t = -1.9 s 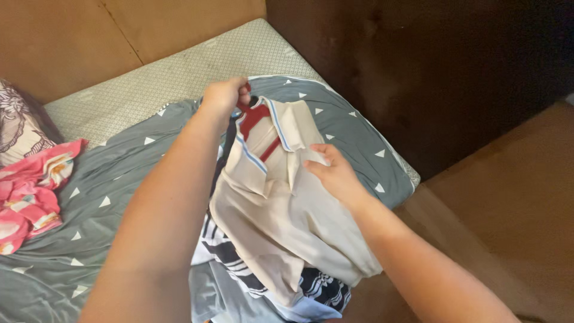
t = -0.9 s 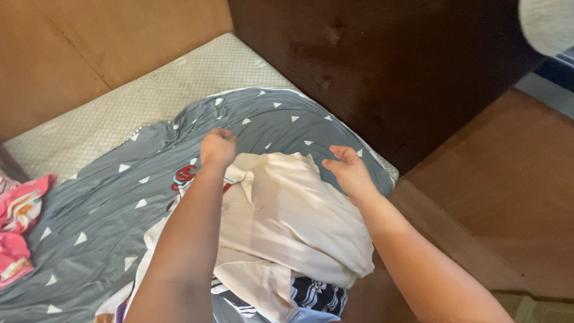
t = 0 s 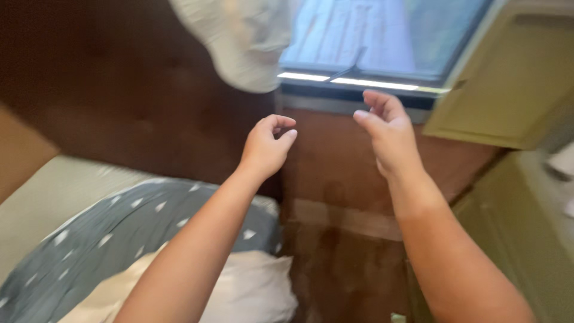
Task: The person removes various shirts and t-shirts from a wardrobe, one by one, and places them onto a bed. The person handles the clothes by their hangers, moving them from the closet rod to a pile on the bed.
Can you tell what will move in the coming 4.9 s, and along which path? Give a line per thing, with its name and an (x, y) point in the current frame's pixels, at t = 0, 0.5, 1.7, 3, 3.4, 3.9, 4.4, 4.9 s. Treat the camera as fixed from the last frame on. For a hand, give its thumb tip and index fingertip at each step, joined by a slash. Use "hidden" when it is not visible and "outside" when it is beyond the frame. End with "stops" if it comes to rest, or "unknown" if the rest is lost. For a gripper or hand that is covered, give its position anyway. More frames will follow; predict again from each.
black striped polo and pink-white shirt on red hangers: hidden outside outside outside outside outside outside (403, 75)
left hand: (294, 132)/(291, 123) (489, 69)/(487, 54) outside outside outside outside outside outside
right hand: (359, 114)/(366, 94) outside unknown

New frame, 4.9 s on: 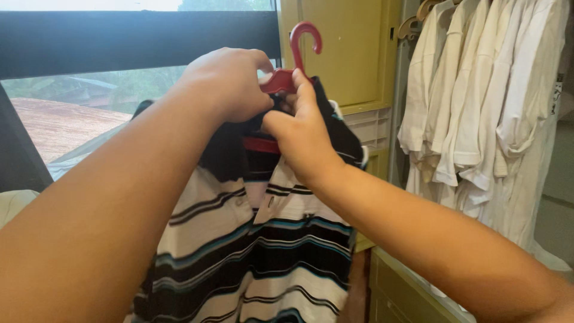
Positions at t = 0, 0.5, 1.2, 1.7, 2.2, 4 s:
black striped polo and pink-white shirt on red hangers: (256, 247) (282, 244) (363, 198) (380, 190) (402, 181) (344, 240)
white t-shirts with black chest print on red hangers: (527, 135) (527, 135) (527, 135) (523, 122) (512, 124) (475, 172)
left hand: (263, 106)/(265, 71) (298, 118)/(284, 109) (348, 104)/(342, 107) (379, 83)/(375, 88) (414, 78)/(402, 89) (339, 98)/(337, 107)
right hand: (268, 117)/(293, 70) (289, 136)/(288, 85) (453, 34)/(441, 30) outside outside (451, 5)/outside

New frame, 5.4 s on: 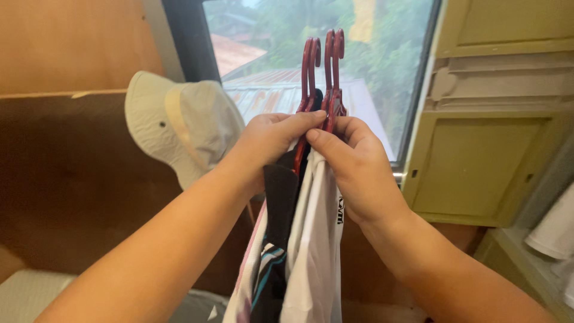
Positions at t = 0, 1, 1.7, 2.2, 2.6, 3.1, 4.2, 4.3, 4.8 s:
black striped polo and pink-white shirt on red hangers: (271, 260) outside outside outside outside outside outside outside hidden
white t-shirts with black chest print on red hangers: (316, 256) outside outside outside outside outside outside stops
left hand: (316, 113)/(325, 128) (304, 196)/(303, 198) (207, 273)/(213, 273) outside outside outside outside outside (226, 274)/(174, 236)
right hand: (319, 130)/(317, 122) (307, 216)/(299, 197) (208, 299)/(211, 271) outside outside outside outside outside (238, 261)/(253, 210)

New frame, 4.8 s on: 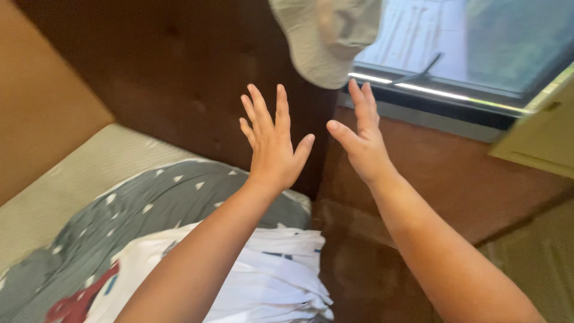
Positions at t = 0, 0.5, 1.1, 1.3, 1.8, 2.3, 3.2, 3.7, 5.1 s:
left hand: (313, 137)/(279, 85) (505, 115)/(523, 21) outside outside unknown
right hand: (331, 126)/(353, 83) outside unknown

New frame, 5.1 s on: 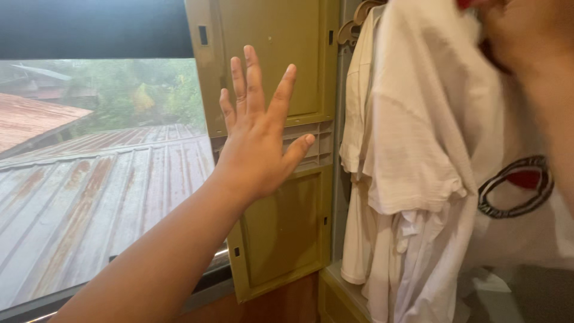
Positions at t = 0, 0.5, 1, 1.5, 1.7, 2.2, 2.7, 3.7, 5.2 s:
white Tokyo Japan t-shirt on red hanger: hidden (361, 231) (248, 264) (262, 260) (266, 256) (265, 264) (272, 258) (318, 250) (272, 285)
plain white t-shirt on red hanger: (447, 132) (447, 132) (447, 132) (447, 132) (447, 132) (447, 132) (447, 132) (454, 148) (388, 210)
left hand: (311, 140)/(289, 65) (276, 111)/(245, 44) (206, 110)/(182, 102) (183, 120)/(192, 108) (175, 109)/(184, 93) (232, 112)/(220, 101) (231, 105)/(221, 86) (316, 72)/(310, 87) (206, 85)/(218, 98)

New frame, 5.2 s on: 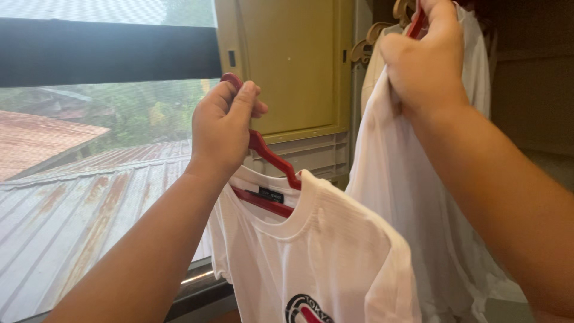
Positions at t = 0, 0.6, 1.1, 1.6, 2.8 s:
white Tokyo Japan t-shirt on red hanger: (305, 269) (222, 316) outside (184, 322) (325, 244)
plain white t-shirt on red hanger: (417, 188) (300, 300) (200, 286) (214, 271) (333, 165)
left hand: (249, 85)/(256, 97) (168, 85)/(156, 51) (152, 88)/(172, 74) (180, 111)/(169, 76) (314, 73)/(309, 80)
right hand: (391, 38)/outside (229, 108)/(227, 39) (191, 197)/(163, 136) (197, 210)/(160, 155) (498, 23)/(498, 17)

